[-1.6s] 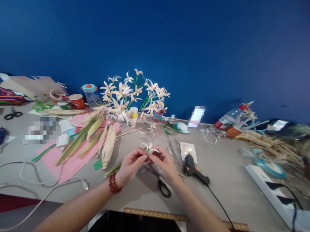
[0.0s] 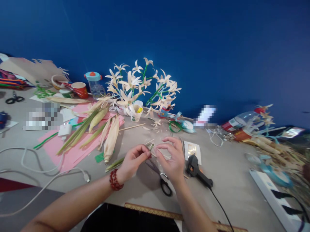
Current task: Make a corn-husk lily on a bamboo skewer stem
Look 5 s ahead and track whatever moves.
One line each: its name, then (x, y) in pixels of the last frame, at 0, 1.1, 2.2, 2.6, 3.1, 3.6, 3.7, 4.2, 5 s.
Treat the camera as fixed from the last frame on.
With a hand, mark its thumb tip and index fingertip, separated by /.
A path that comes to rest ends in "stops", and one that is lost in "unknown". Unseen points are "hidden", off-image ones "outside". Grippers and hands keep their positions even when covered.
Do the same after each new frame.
black hot glue gun: (196, 170) (196, 170) (196, 170) (196, 170) (196, 170) (196, 170) (198, 171) (202, 167) (179, 175)
left hand: (150, 152)/(148, 156) (151, 153)/(148, 156) (151, 154)/(149, 157) (150, 155)/(150, 156) (144, 150)/(145, 150) (146, 149)/(145, 150) (147, 149)/(146, 150) (148, 150)/(147, 151) (151, 153)/(149, 155)
right hand: (158, 148)/(157, 148) (157, 148)/(156, 147) (158, 149)/(161, 141) (164, 155)/(167, 144) (167, 150)/(165, 146) (197, 167)/(200, 156) (198, 174)/(201, 162) (204, 173)/(200, 166) (174, 180)/(172, 175)

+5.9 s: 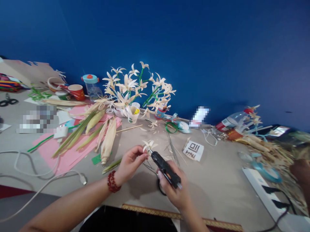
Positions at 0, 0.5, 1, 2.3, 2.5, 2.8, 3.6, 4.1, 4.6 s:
corn-husk lily flower: (149, 146) (150, 146) (149, 146) (148, 146) (149, 146) (148, 146) (134, 133) stops
black hot glue gun: (166, 169) (165, 169) (166, 169) (164, 170) (164, 170) (165, 168) (196, 165) (198, 168) (198, 168)
left hand: (147, 155)/(146, 156) (147, 155)/(146, 156) (147, 155)/(146, 156) (148, 155)/(146, 155) (148, 154)/(146, 155) (148, 154)/(146, 156) (136, 142)/(135, 143) stops
right hand: (160, 174)/(160, 173) (160, 173)/(161, 174) (160, 173)/(162, 175) (159, 173)/(162, 176) (159, 174)/(162, 175) (161, 171)/(162, 172) (199, 165)/(201, 164) (143, 129)/(143, 128) (150, 131)/(148, 130)

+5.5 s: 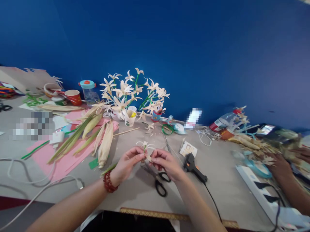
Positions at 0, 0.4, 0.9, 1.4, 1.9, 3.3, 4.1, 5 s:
right hand: (151, 158)/(154, 160) (153, 160)/(151, 155) (158, 159)/(158, 160) (153, 150)/(154, 151) (153, 149)/(153, 150) (154, 150)/(154, 146) (155, 152)/(154, 152) (152, 151)/(152, 150)

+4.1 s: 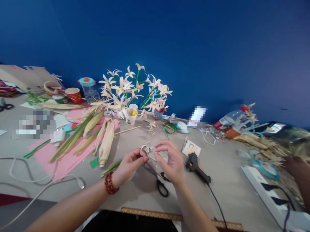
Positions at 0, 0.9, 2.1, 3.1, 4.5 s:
corn-husk lily flower: (147, 149) (147, 149) (147, 149) (146, 149) (149, 160)
right hand: (156, 153)/(155, 153) (154, 151)/(153, 151) (154, 154)/(154, 145) (154, 154)/(154, 144) (156, 162)/(154, 160)

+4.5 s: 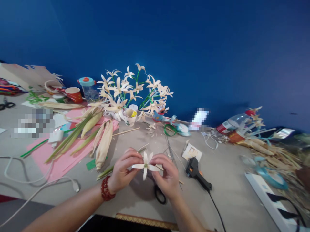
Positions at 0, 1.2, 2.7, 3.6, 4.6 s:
corn-husk lily flower: (146, 166) (148, 165) (145, 158) (146, 159) (136, 167)
left hand: (141, 165)/(145, 165) (142, 166)/(145, 167) (142, 161)/(143, 162) (146, 165)/(146, 166) (140, 174)/(147, 172)
right hand: (153, 167)/(150, 166) (150, 168)/(149, 166) (151, 161)/(150, 162) (162, 156)/(160, 150) (163, 155)/(162, 144)

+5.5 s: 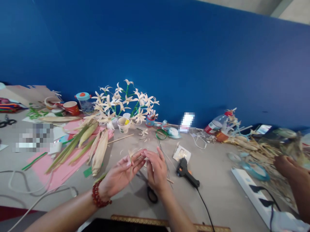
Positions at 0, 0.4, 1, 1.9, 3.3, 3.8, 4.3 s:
corn-husk lily flower: (131, 159) (134, 156) (137, 152) (162, 145) (186, 140) (182, 140) (165, 142)
left hand: (132, 162)/(134, 161) (135, 164)/(133, 167) (139, 159)/(138, 160) (138, 157)/(141, 151) (109, 163)/(111, 165) unknown
right hand: (149, 163)/(143, 154) (170, 146)/(163, 141) (162, 156)/(152, 146) (159, 158)/(157, 163) (181, 148)/(178, 150) (176, 149)/(174, 152) (163, 152)/(162, 155)

